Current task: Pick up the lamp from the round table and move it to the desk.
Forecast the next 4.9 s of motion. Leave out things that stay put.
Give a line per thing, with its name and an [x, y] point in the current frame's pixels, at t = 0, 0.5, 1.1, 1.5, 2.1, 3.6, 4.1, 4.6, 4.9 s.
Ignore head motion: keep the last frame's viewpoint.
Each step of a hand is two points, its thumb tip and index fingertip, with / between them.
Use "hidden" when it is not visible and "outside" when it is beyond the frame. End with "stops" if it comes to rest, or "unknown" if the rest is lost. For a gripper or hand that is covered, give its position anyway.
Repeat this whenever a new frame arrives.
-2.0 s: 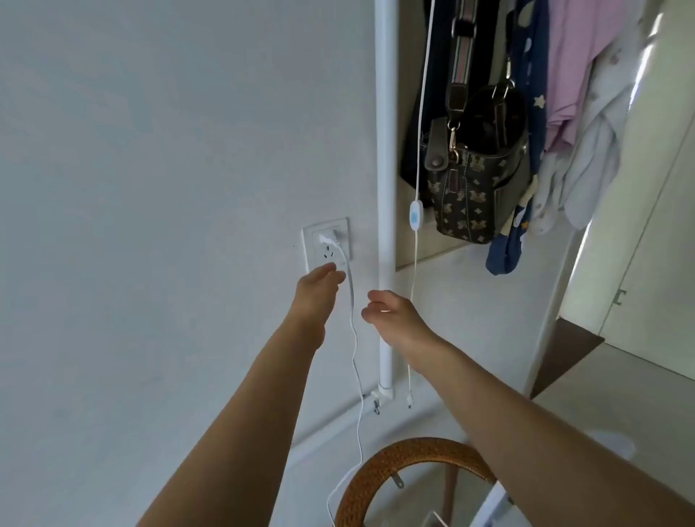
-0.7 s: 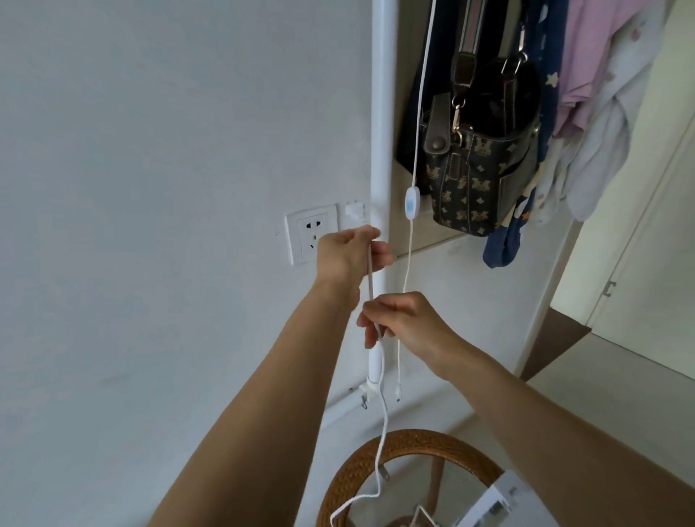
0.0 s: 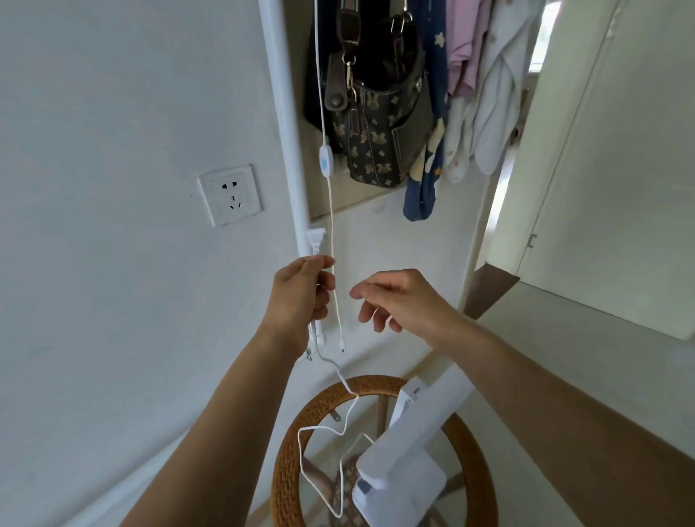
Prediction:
white desk lamp: [402, 446] [402, 446] [402, 446] [397, 441] [401, 439] outside hidden hidden hidden
white lamp plug with cord: [316, 238] [364, 310] [367, 356] [359, 350] [347, 341] outside hidden hidden hidden
left hand: [321, 263]/[337, 266] [367, 334]/[384, 336] [366, 377]/[383, 381] [357, 368]/[374, 373] [347, 361]/[364, 366] outside unknown
right hand: [363, 291]/[351, 298] [429, 361]/[417, 369] [440, 444]/[437, 454] [393, 419]/[401, 415] [406, 410]/[407, 405] unknown

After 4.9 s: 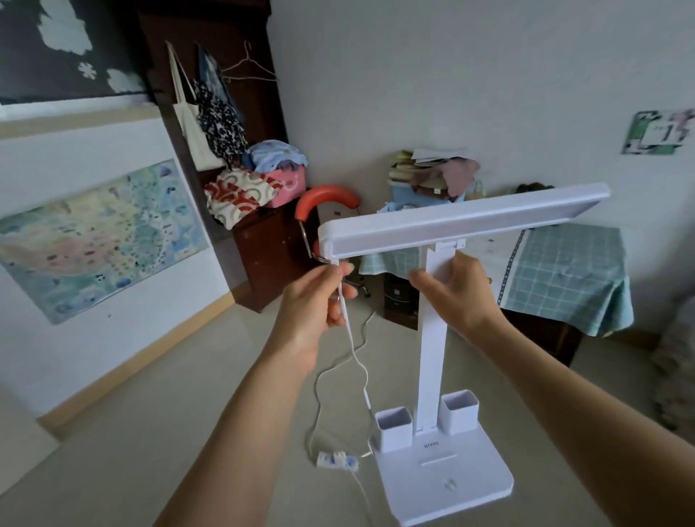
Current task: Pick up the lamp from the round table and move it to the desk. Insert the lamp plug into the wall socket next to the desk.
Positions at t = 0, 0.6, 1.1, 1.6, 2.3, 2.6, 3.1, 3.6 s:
white desk lamp: [432, 342] [493, 283] [593, 228] [627, 200] [606, 154] [601, 156] [611, 129] [604, 155]
white lamp plug with cord: [327, 246] [420, 201] [516, 168] [555, 138] [554, 100] [550, 106] [566, 76] [561, 110]
left hand: [338, 267]/[355, 265] [425, 224]/[436, 225] [519, 183]/[530, 185] [555, 151]/[566, 153] [558, 111]/[564, 112] [556, 115]/[558, 118] [568, 85]/[574, 88] [567, 122]/[573, 118]
right hand: [411, 271]/[430, 284] [485, 229]/[499, 241] [583, 187]/[598, 197] [620, 163]/[640, 171] [605, 131]/[623, 133] [597, 134]/[610, 137] [605, 111]/[619, 115] [597, 137]/[610, 140]

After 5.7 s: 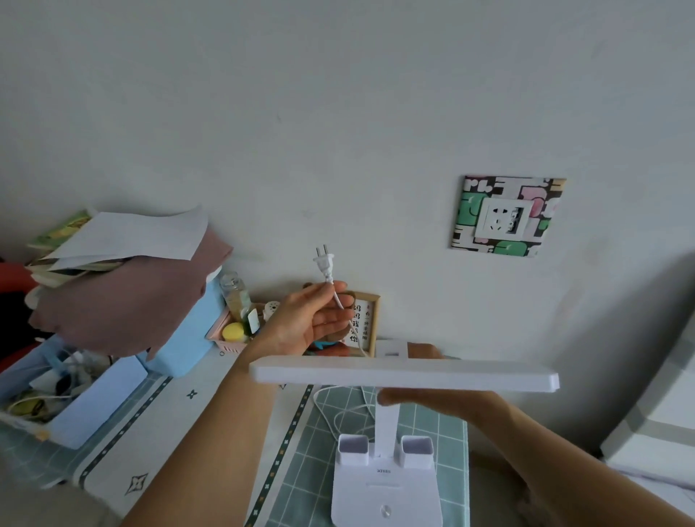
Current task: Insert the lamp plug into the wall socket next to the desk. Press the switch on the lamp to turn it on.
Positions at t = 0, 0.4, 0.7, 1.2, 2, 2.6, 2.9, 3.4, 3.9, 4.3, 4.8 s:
white lamp plug with cord: [325, 264] [321, 251] [355, 235] [425, 197] [513, 218] [502, 215] [501, 213] [501, 209] [504, 211] stops
left hand: [332, 288]/[346, 289] [324, 275]/[338, 281] [350, 262]/[357, 272] [429, 216]/[428, 238] [466, 273]/[468, 287] [461, 260]/[464, 273] [457, 259]/[461, 272] [456, 258]/[459, 271] [456, 262]/[464, 273] [456, 246]/[463, 257] [466, 248]/[449, 250]

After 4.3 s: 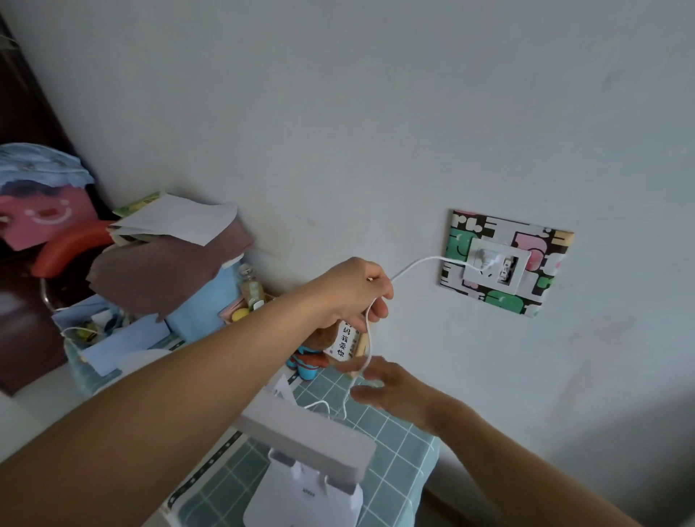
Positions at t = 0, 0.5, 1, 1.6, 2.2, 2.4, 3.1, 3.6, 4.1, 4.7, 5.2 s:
left hand: [386, 285]/[392, 299] [391, 290]/[385, 288] [413, 315]/[383, 306] [475, 370]/[447, 358] outside [450, 525]/outside outside outside outside outside outside
right hand: [354, 394]/[336, 375] [373, 355]/[375, 371] [381, 332]/[375, 345] [437, 370]/[438, 383] [455, 423]/[439, 432] [429, 436]/[411, 441] [402, 458]/[395, 467] [369, 503]/[372, 461] outside outside outside

